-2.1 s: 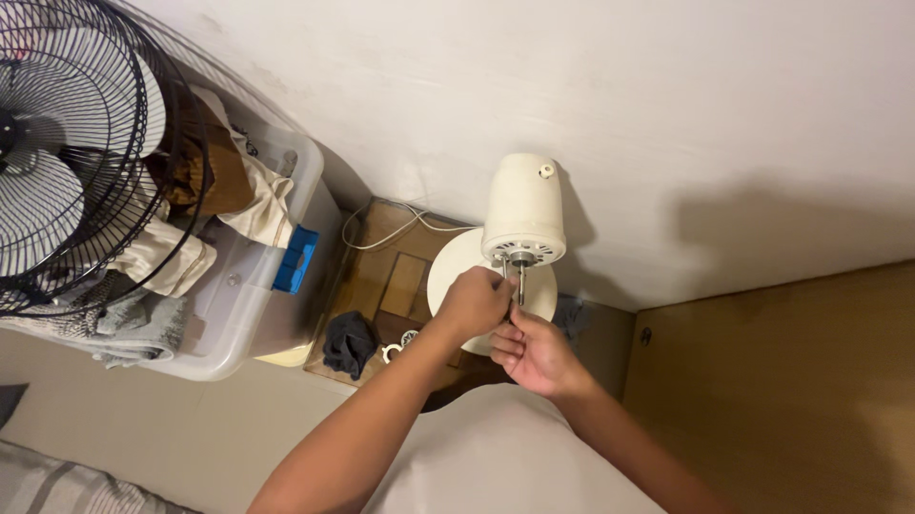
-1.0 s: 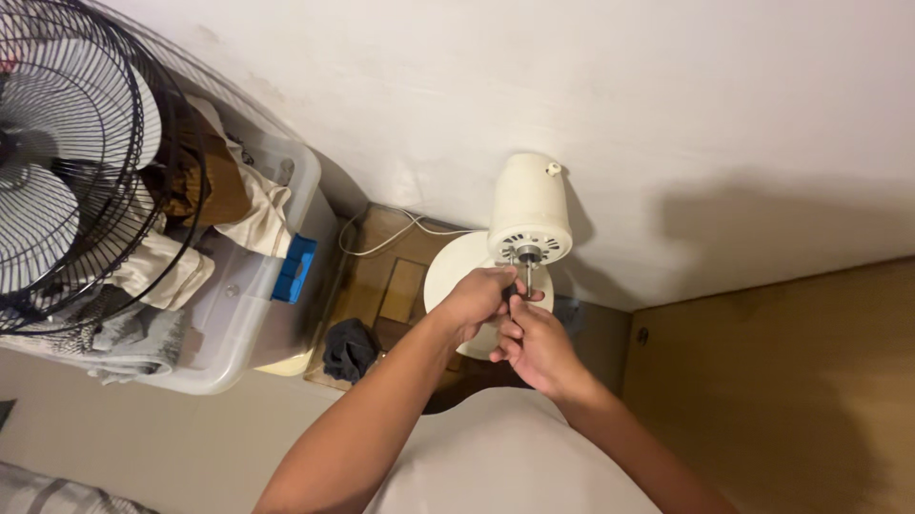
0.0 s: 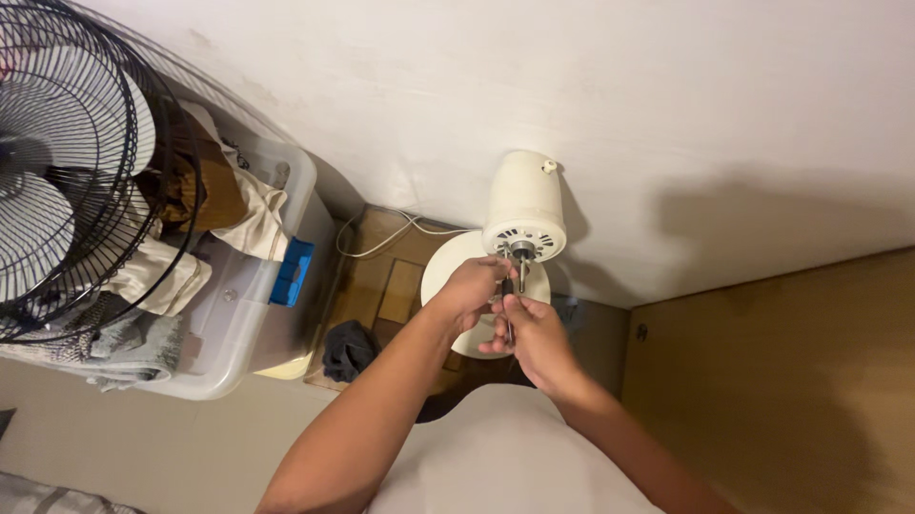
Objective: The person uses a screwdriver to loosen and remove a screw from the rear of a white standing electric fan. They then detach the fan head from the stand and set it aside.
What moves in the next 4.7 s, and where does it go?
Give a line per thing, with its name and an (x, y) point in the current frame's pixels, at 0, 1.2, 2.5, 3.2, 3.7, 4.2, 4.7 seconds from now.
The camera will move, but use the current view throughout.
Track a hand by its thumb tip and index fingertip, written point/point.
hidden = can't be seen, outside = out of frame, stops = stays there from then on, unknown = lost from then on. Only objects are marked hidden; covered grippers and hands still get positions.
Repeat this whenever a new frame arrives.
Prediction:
black-handled screwdriver: (508, 293) (494, 291) (489, 289) (473, 287) stops
left hand: (507, 267)/(513, 274) (501, 258)/(504, 272) (496, 255)/(500, 275) (479, 252)/(487, 266) stops
right hand: (509, 296)/(493, 311) (503, 294)/(483, 303) (494, 297)/(481, 305) (470, 300)/(453, 302) (470, 303)/(454, 303) (463, 302)/(456, 314) (469, 298)/(454, 304)

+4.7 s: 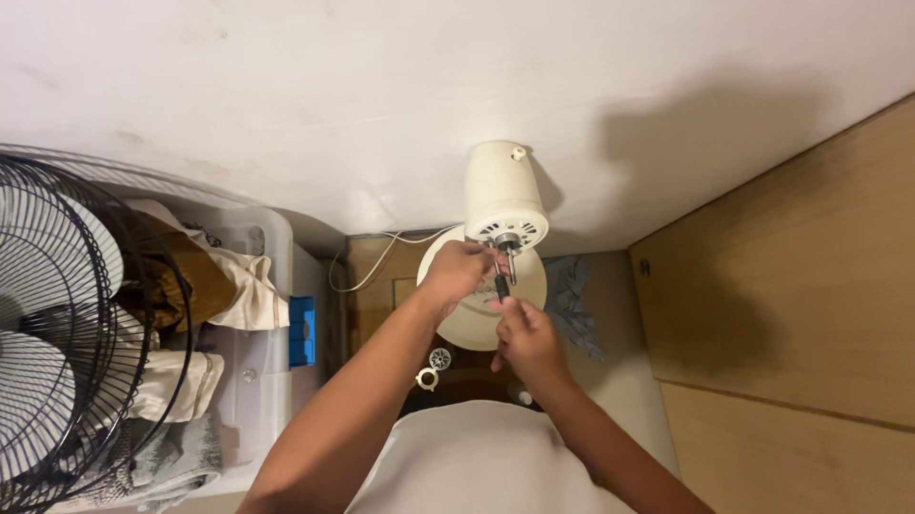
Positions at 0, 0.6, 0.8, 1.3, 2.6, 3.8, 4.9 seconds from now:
left hand: (494, 253)/(505, 264) (491, 257)/(505, 268) (489, 256)/(502, 268) (487, 263)/(500, 268) (512, 184)/(510, 215) (501, 183)/(502, 197) (503, 186)/(444, 169)
right hand: (505, 302)/(492, 312) (512, 289)/(489, 302) (493, 292)/(487, 302) (499, 292)/(484, 305) (504, 293)/(489, 309) (511, 289)/(492, 303) (500, 304)/(508, 304)

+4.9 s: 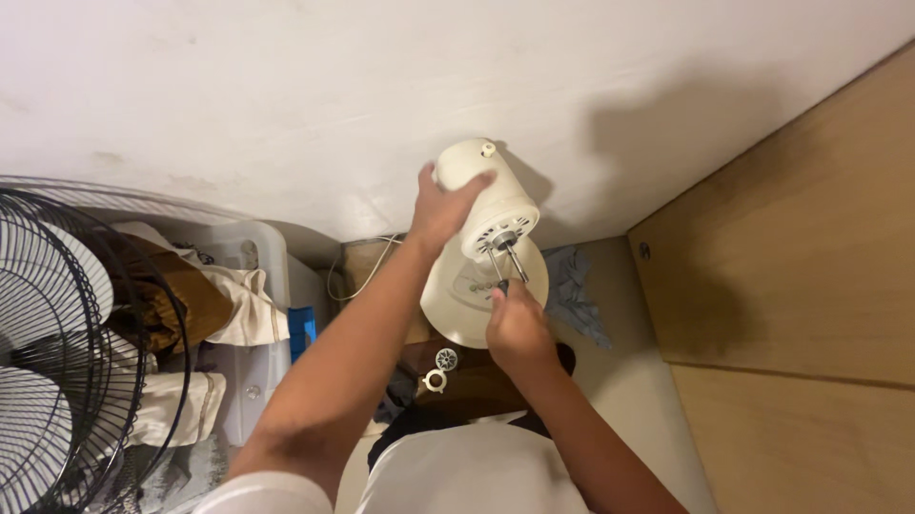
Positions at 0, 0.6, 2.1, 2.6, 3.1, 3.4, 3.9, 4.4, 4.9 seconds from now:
black-handled screwdriver: (503, 286) (504, 292) (532, 290) (545, 279) (545, 274) (545, 274) (548, 277) (557, 280) (570, 284)
white electric fan motor head: (488, 196) (492, 197) (494, 199) (497, 203) (501, 202) (500, 199) (500, 200) (507, 204) (513, 205)
left hand: (489, 175)/(431, 165) (499, 175)/(450, 158) (503, 170)/(445, 164) (509, 171)/(451, 168) (515, 176)/(456, 170) (516, 177)/(456, 168) (513, 167)/(477, 143) (526, 180)/(486, 161) (530, 179)/(483, 165)
right hand: (496, 293)/(505, 292) (510, 282)/(504, 305) (524, 288)/(528, 290) (537, 273)/(547, 285) (539, 267)/(547, 295) (537, 259)/(541, 293) (544, 285)/(549, 274) (548, 280)/(565, 295) (555, 283)/(560, 295)

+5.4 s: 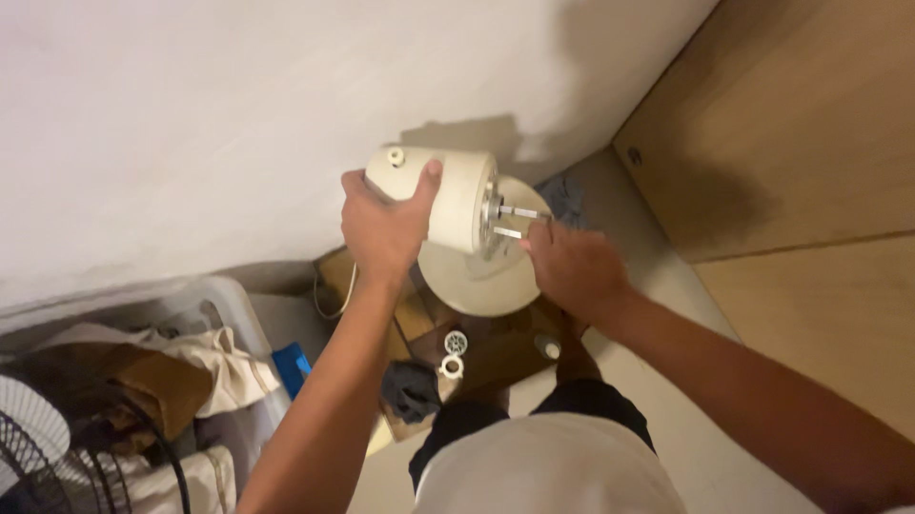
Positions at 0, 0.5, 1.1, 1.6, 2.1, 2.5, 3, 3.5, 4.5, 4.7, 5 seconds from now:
black-handled screwdriver: (530, 238) (521, 231) (526, 242) (522, 247) (499, 235) (504, 232) (524, 250) (526, 239) (535, 242) (531, 241) (523, 241)
left hand: (439, 168)/(377, 178) (437, 166)/(376, 178) (443, 165)/(380, 174) (435, 168)/(367, 151) (430, 164)/(367, 145) (431, 165)/(365, 149) (394, 233)/(379, 235) (509, 230)/(521, 224) (507, 221)/(522, 222) stops
right hand: (523, 244)/(545, 245) (515, 232)/(540, 242) (516, 228)/(536, 260) (522, 261)/(517, 241) (476, 232)/(473, 240) (482, 237)/(481, 244) (531, 259)/(513, 266) (537, 242)/(531, 258) (537, 231)/(535, 249) (534, 230)/(537, 251) (526, 238)/(531, 260)

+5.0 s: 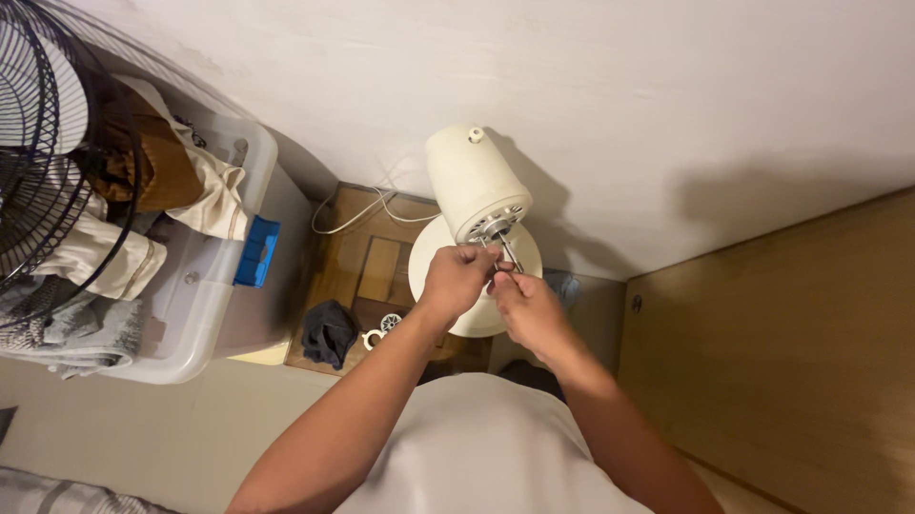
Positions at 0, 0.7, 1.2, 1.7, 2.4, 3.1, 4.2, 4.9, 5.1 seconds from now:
white electric fan motor head: (478, 184) (478, 184) (468, 189) stops
left hand: (496, 249)/(505, 266) (448, 117)/(389, 104) (473, 145)/(431, 127) (471, 147)/(430, 131) (467, 147)/(423, 132) stops
right hand: (499, 277)/(490, 296) (494, 274)/(482, 290) (480, 275)/(487, 293) (485, 270)/(477, 293) (482, 268)/(482, 288) (496, 281)/(475, 280) (492, 276)/(510, 286) (516, 282)/(498, 288) (513, 277)/(499, 288)

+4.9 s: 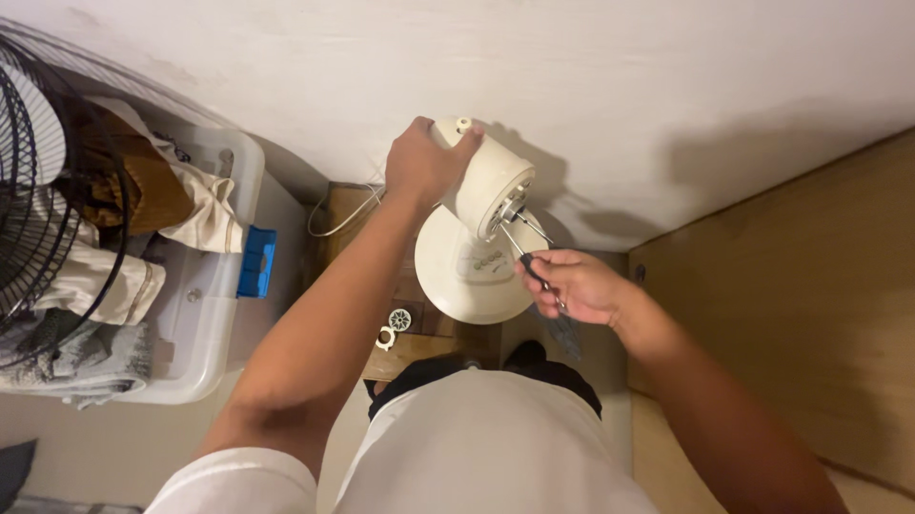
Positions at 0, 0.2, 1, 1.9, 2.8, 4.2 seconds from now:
right hand: (537, 262)/(519, 270) (534, 257)/(520, 270) (517, 261)/(521, 256) (527, 256)/(507, 264) (518, 263)/(533, 273) (527, 264)/(504, 272)

